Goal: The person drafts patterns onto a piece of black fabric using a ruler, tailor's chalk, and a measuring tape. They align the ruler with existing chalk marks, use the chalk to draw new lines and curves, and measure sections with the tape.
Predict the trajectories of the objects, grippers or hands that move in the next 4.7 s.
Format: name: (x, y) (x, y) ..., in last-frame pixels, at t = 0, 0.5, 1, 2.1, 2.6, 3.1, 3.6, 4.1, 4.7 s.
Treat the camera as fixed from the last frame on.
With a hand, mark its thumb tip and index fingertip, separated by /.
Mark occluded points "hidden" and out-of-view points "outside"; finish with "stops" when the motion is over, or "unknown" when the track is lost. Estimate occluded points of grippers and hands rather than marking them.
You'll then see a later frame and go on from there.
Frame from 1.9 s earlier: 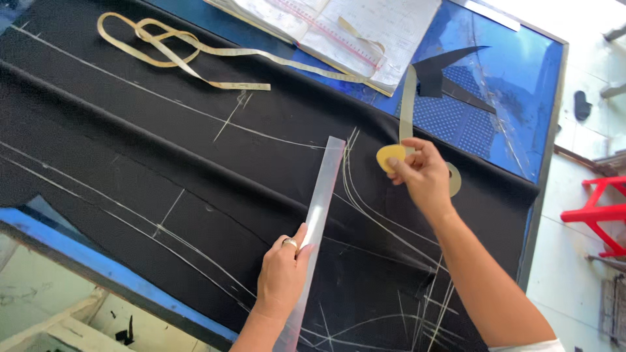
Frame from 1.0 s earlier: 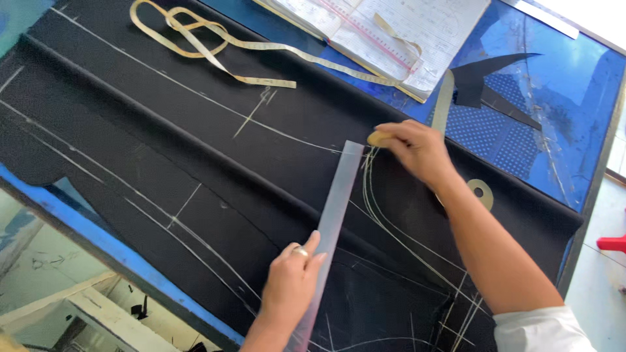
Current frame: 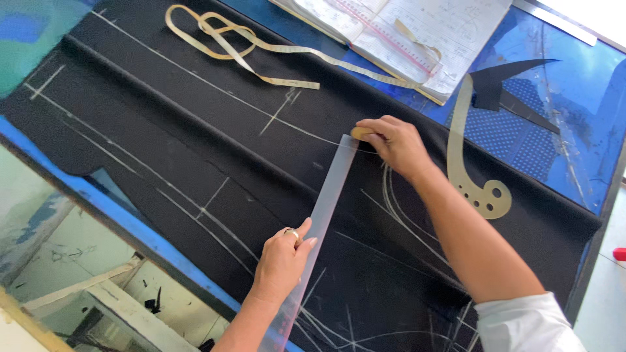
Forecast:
long clear ruler with pink edge: (315, 235) (273, 217) (274, 211) (230, 196) (187, 171) (192, 175) (173, 159) (154, 150) (156, 149)
yellow tailor's chalk: (362, 133) (337, 118) (330, 121) (292, 106) (285, 93) (259, 89) (273, 83) (218, 66) (214, 66)
left hand: (309, 241)/(298, 243) (265, 225)/(267, 209) (263, 224)/(258, 232) (220, 202)/(227, 188) (183, 182)/(188, 161) (183, 182)/(191, 165) (159, 171)/(171, 159) (140, 158)/(150, 143) (142, 156)/(154, 144)
right hand: (369, 134)/(360, 125) (340, 120)/(339, 108) (332, 124)/(331, 112) (295, 107)/(294, 97) (289, 95)/(287, 79) (260, 89)/(261, 79) (277, 86)/(272, 73) (219, 66)/(221, 56) (220, 70)/(214, 60)

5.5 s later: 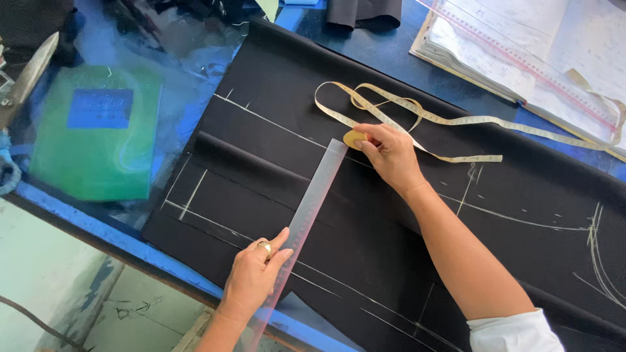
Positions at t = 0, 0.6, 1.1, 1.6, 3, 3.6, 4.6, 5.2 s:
long clear ruler with pink edge: (295, 239) (245, 222) (250, 215) (191, 196) hidden (364, 208) (387, 216) (374, 205)
yellow tailor's chalk: (354, 140) (328, 121) (303, 119) (289, 104) (381, 196) (612, 216) (604, 216) (573, 217)
left hand: (287, 252)/(287, 232) (239, 230)/(242, 210) (238, 228)/(240, 208) (185, 198)/(187, 184) unknown
right hand: (358, 141)/(354, 129) (331, 122)/(328, 109) (311, 122)/(302, 112) (292, 105)/(286, 87) (386, 202)/(388, 195) (616, 224)/(616, 218) (611, 221)/(604, 213) (578, 221)/(572, 214)

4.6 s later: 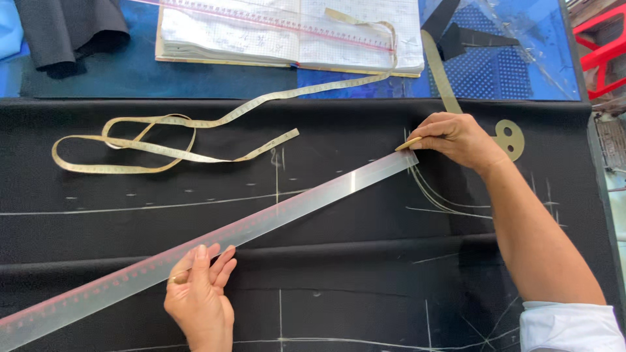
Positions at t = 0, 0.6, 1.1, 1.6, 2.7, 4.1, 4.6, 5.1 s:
long clear ruler with pink edge: (201, 252) (179, 249) (135, 238) (75, 235) outside outside outside outside
yellow tailor's chalk: (408, 144) (381, 159) (344, 170) (303, 178) (213, 189) (82, 197) (58, 197) outside
left hand: (201, 248)/(199, 249) (171, 247)/(168, 249) (133, 235)/(129, 239) (95, 227)/(87, 233) outside outside outside outside
right hand: (414, 146)/(408, 140) (385, 161)/(380, 156) (349, 172)/(344, 167) (305, 180)/(304, 175) (214, 192)/(213, 187) (86, 202)/(83, 196) (60, 202)/(59, 195) outside

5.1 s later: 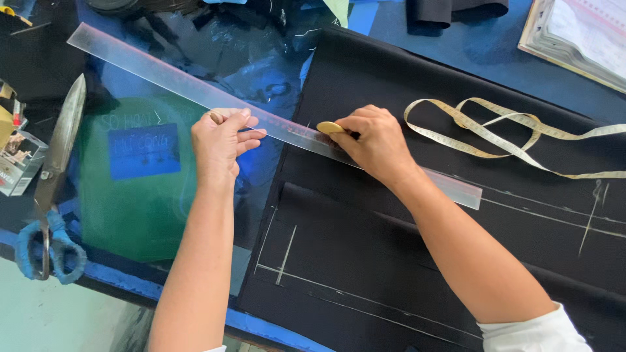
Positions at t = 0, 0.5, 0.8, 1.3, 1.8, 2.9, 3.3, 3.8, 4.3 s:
long clear ruler with pink edge: (269, 124) (258, 122) (268, 125) (331, 209) (486, 253) (596, 232) (586, 234) (551, 265) (503, 319)
yellow tailor's chalk: (330, 128) (308, 120) (297, 83) (494, 314) outside outside outside outside outside
left hand: (247, 112)/(238, 117) (235, 108)/(226, 114) (231, 109)/(225, 112) (319, 198)/(322, 196) (512, 313)/(506, 300) (454, 278)/(466, 265) (462, 250)/(451, 246) (456, 292)/(465, 280) (387, 265)/(395, 258)
right hand: (333, 135)/(334, 130) (309, 128)/(310, 121) (303, 101)/(306, 90) (517, 337)/(517, 326) outside outside outside outside outside

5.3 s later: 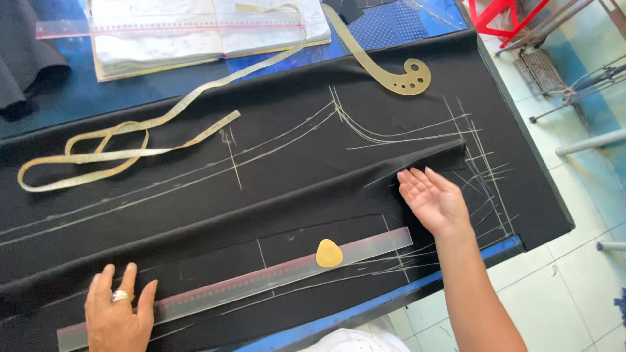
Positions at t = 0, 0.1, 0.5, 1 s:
left hand: (152, 283)/(131, 268) (144, 280)/(124, 268) (126, 291)/(107, 283) (112, 287)/(110, 285)
right hand: (426, 171)/(412, 171) (422, 163)/(411, 166) (411, 156)/(400, 149) (428, 149)/(435, 133)

